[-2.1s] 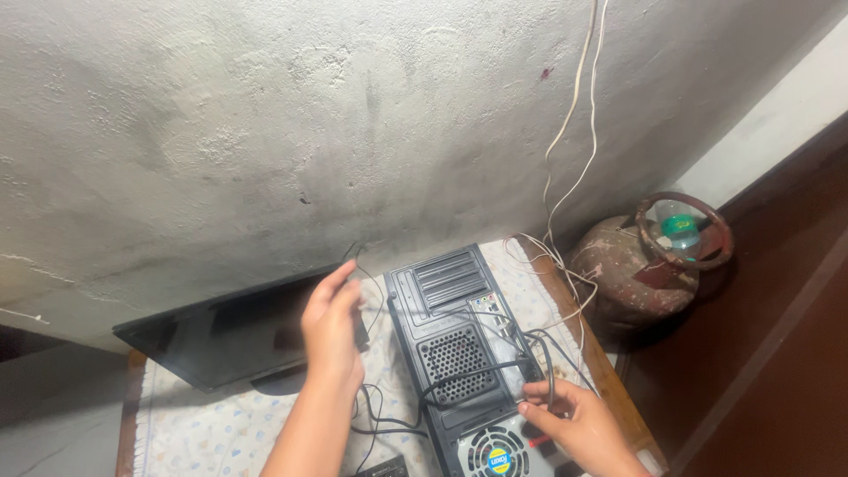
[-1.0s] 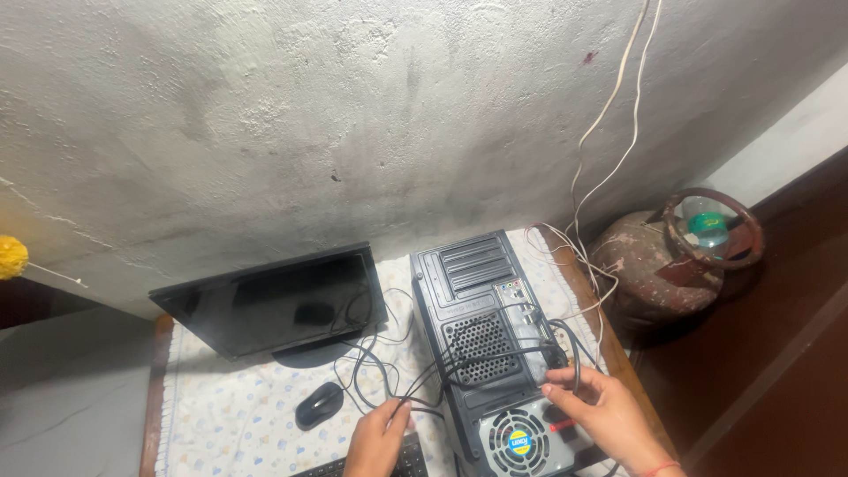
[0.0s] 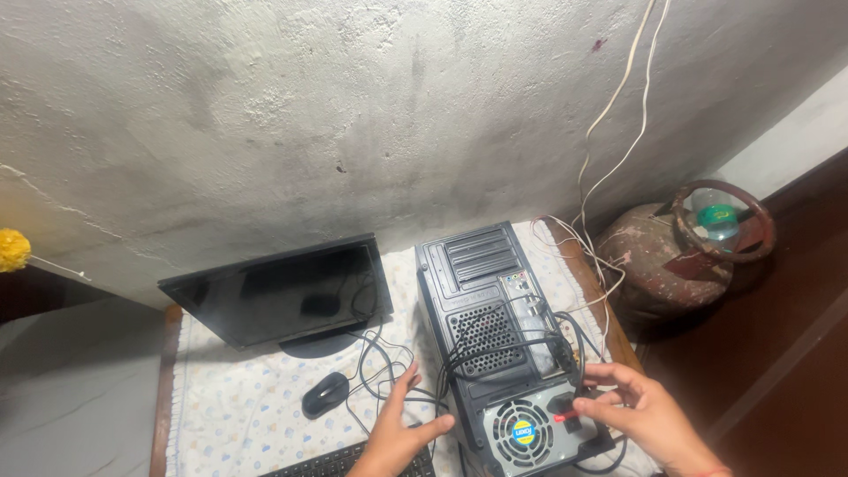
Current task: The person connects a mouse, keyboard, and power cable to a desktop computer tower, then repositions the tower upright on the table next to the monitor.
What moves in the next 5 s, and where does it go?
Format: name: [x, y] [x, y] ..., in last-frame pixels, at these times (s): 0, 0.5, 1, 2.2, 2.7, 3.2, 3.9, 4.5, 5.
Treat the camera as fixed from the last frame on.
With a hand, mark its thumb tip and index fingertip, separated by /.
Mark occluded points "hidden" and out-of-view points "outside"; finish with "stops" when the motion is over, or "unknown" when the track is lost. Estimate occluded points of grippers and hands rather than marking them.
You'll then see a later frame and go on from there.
left hand: [450, 423]/[415, 366] [471, 447]/[447, 380] [477, 466]/[447, 388] [480, 460]/[453, 389] stops
right hand: [579, 401]/[581, 374] [597, 388]/[584, 383] [600, 398]/[581, 390] [557, 462]/[568, 435] [556, 467]/[562, 437] outside/[561, 432] outside/[520, 432] [553, 463]/[600, 429] [540, 459]/[569, 427]

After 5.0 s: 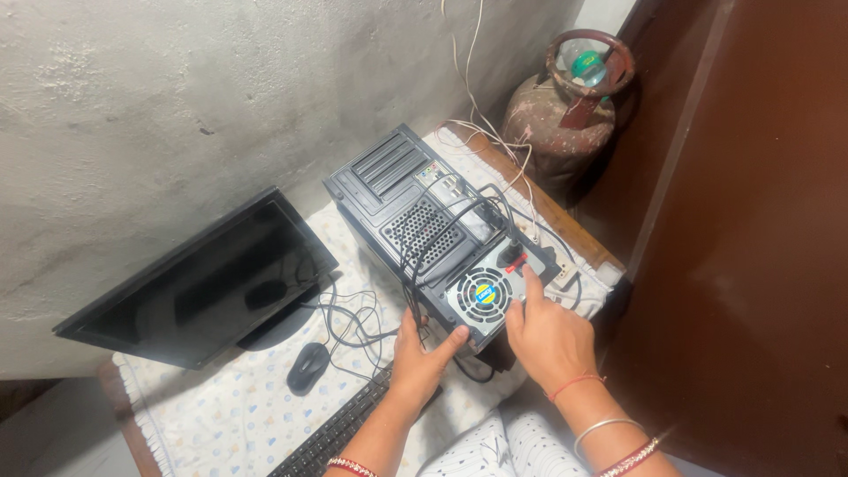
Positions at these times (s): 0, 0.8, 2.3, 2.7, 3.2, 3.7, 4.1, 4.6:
black computer tower: [440, 241] [439, 241] [440, 240] [444, 245] [455, 254] [459, 245] [446, 212] [436, 189]
left hand: [465, 331]/[424, 299] [467, 332]/[425, 299] [470, 329]/[427, 303] [468, 339]/[427, 319] [483, 368]/[425, 310] [447, 343]/[434, 319] [451, 302]/[401, 273] [435, 254]/[365, 239]
right hand: [514, 305]/[528, 270] [515, 305]/[534, 267] [527, 307]/[554, 258] [549, 302]/[561, 261] [554, 309]/[551, 272] [561, 291]/[548, 264] [533, 238]/[529, 217] [513, 199]/[517, 182]

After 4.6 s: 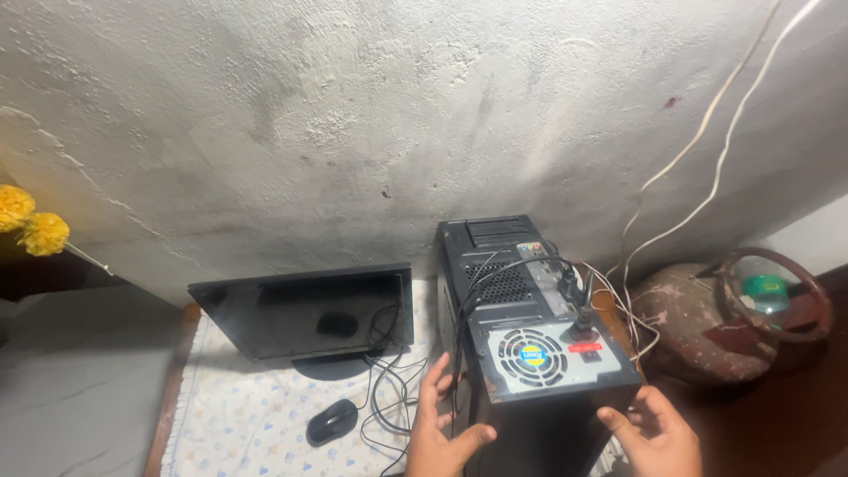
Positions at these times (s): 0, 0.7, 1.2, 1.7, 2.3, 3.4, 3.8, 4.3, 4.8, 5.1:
black computer tower: [530, 344] [540, 342] [543, 370] [519, 350] [509, 350] [500, 407] stops
bunch of black cables: [394, 400] [394, 400] [394, 400] [394, 400] [394, 400] [384, 356] [374, 368] [356, 413] [370, 375] [372, 358]
left hand: [497, 430]/[440, 359] [487, 409]/[455, 365] [461, 355]/[442, 343] [441, 285]/[427, 290] [419, 342]/[404, 316] [412, 364]/[405, 333] [416, 374]/[401, 345] [416, 402]/[407, 371] [423, 350]/[417, 322] [415, 360]/[409, 327]
right hand: [603, 413]/[617, 396] [614, 382]/[619, 345] [590, 332]/[595, 319] [543, 282]/[553, 269] [532, 271]/[545, 242] [403, 369]/[407, 336] [388, 394]/[393, 361] [388, 418]/[389, 388] [401, 341]/[407, 315] [409, 366]/[414, 336]

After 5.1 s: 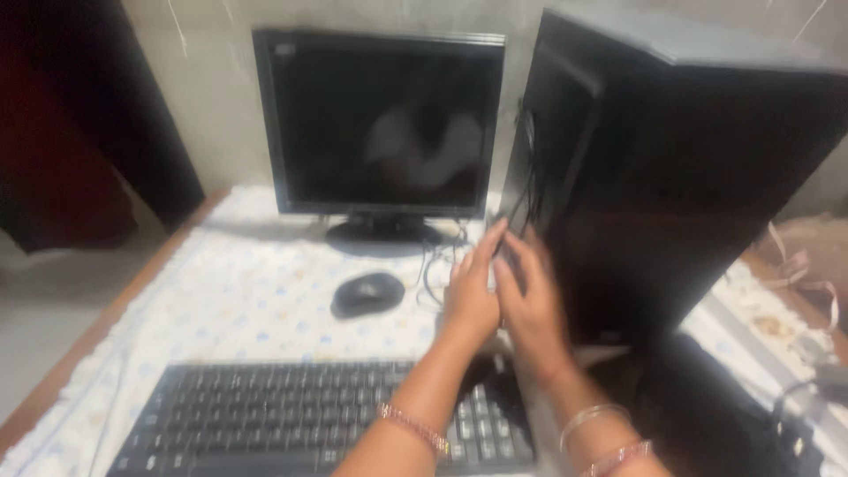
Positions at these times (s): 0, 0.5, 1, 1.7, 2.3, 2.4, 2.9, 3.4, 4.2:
bunch of black cables: [457, 262] [455, 341] [467, 351] [468, 356] [479, 384] [477, 385] [494, 377] [502, 372] [464, 347]
left hand: [506, 282]/[502, 234] [534, 321]/[537, 275] [524, 324]/[523, 309] [508, 332]/[507, 319] [453, 366]/[456, 339] [449, 363]/[445, 330] [497, 370]/[494, 357] [504, 373]/[506, 329] [497, 328]/[500, 330]
right hand: [503, 272]/[508, 244] [508, 393]/[510, 358] [517, 410]/[531, 372] [524, 402]/[525, 366] [495, 414]/[496, 385] [489, 416]/[494, 385] [489, 411]/[499, 374] [509, 404]/[505, 377] [501, 419]/[487, 403]

